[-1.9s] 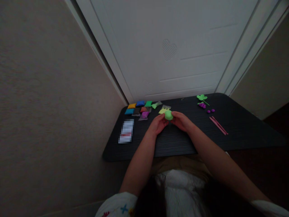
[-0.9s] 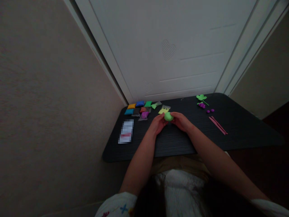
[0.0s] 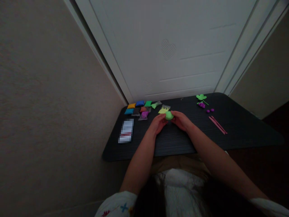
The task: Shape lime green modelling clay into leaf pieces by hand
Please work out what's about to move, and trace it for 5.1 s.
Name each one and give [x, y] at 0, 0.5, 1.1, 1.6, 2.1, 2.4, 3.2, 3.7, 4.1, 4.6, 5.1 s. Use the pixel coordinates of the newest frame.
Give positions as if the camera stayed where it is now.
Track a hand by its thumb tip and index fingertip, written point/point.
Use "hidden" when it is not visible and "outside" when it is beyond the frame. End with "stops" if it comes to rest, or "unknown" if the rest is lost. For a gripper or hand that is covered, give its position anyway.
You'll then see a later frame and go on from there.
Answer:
lime green modelling clay piece: [169, 116] [168, 116] [167, 116] [167, 116] [168, 117] [168, 117] [168, 118] [168, 113] [178, 126] [181, 139] [184, 140]
left hand: [165, 115]/[167, 114] [165, 114]/[167, 113] [164, 114]/[165, 113] [164, 114]/[166, 114] [165, 115]/[166, 114] [166, 115]/[166, 115] [164, 115]/[166, 115] [163, 109]/[166, 108] [174, 127]/[174, 124] [182, 148]/[181, 138] unknown
right hand: [172, 112]/[171, 114] [171, 113]/[170, 115] [171, 114]/[170, 115] [171, 114]/[169, 116] [170, 114]/[170, 116] [170, 114]/[170, 116] [171, 114]/[170, 116] [174, 111]/[173, 112] [186, 124]/[181, 122] [188, 143]/[186, 140] [189, 145]/[186, 140]

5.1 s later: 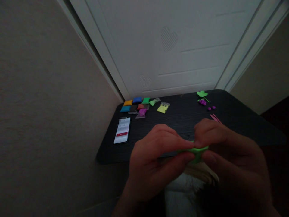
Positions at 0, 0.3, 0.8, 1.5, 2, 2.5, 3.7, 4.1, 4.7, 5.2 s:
lime green modelling clay piece: [196, 151] [190, 150] [186, 145] [183, 134] [182, 125] [177, 126] [197, 165] [192, 153] [183, 143] [182, 152]
right hand: [202, 157]/[199, 152] [201, 158]/[200, 157] [195, 148]/[192, 145] [190, 140]/[188, 135] [190, 138]/[188, 134] [193, 143]/[198, 126] [195, 162]/[199, 152] [192, 151]/[191, 140] [179, 140]/[180, 129] [176, 146]/[180, 124]

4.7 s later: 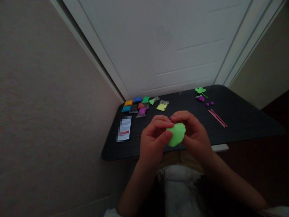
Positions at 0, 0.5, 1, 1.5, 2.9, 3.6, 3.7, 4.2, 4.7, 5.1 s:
lime green modelling clay piece: [176, 134] [174, 142] [172, 145] [171, 143] [165, 134] [167, 138] [168, 138] stops
left hand: [170, 133]/[172, 128] [169, 140]/[176, 133] [164, 138]/[176, 135] [166, 135]/[176, 136] [159, 124]/[170, 130] [162, 127]/[173, 133] [163, 127]/[174, 132] [165, 126]/[175, 131] [168, 126]/[177, 132] [169, 125]/[178, 132]
right hand: [173, 132]/[174, 122] [171, 138]/[173, 118] [171, 138]/[173, 120] [170, 138]/[171, 120] [174, 138]/[174, 134] [176, 142]/[174, 138] [177, 141]/[174, 138] [178, 140]/[174, 138] [177, 142]/[173, 141] [176, 144]/[173, 142]

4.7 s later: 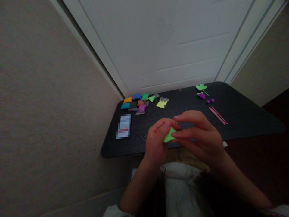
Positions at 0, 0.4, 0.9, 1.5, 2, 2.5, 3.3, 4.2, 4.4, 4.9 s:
lime green modelling clay piece: [169, 135] [170, 135] [171, 135] [170, 138] [169, 140] [167, 128] [170, 126] [175, 128] [175, 129] [171, 128]
left hand: [169, 124]/[178, 130] [169, 123]/[178, 129] [171, 122]/[180, 130] [169, 126]/[176, 128] [167, 126]/[172, 131] [163, 117]/[169, 122] [164, 116]/[169, 119] [170, 125]/[173, 121] [169, 123]/[171, 122] [163, 119]/[170, 122]
right hand: [178, 140]/[174, 139] [177, 142]/[174, 140] [176, 143]/[174, 142] [176, 150]/[175, 140] [178, 147]/[177, 141] [181, 127]/[179, 121] [176, 126]/[174, 118] [183, 129]/[183, 126] [182, 126]/[181, 119] [178, 125]/[176, 121]

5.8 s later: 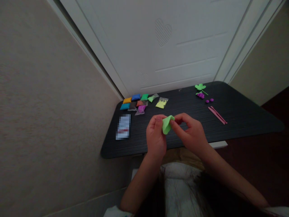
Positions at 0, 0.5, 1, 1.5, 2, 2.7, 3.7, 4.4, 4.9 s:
left hand: [159, 118]/[166, 119] [164, 118]/[163, 112] [164, 123]/[166, 120] [165, 124]/[166, 120] [166, 124]/[167, 119] [167, 124]/[167, 119] [166, 124]/[167, 119] [165, 125]/[166, 119] [167, 124]/[168, 121]

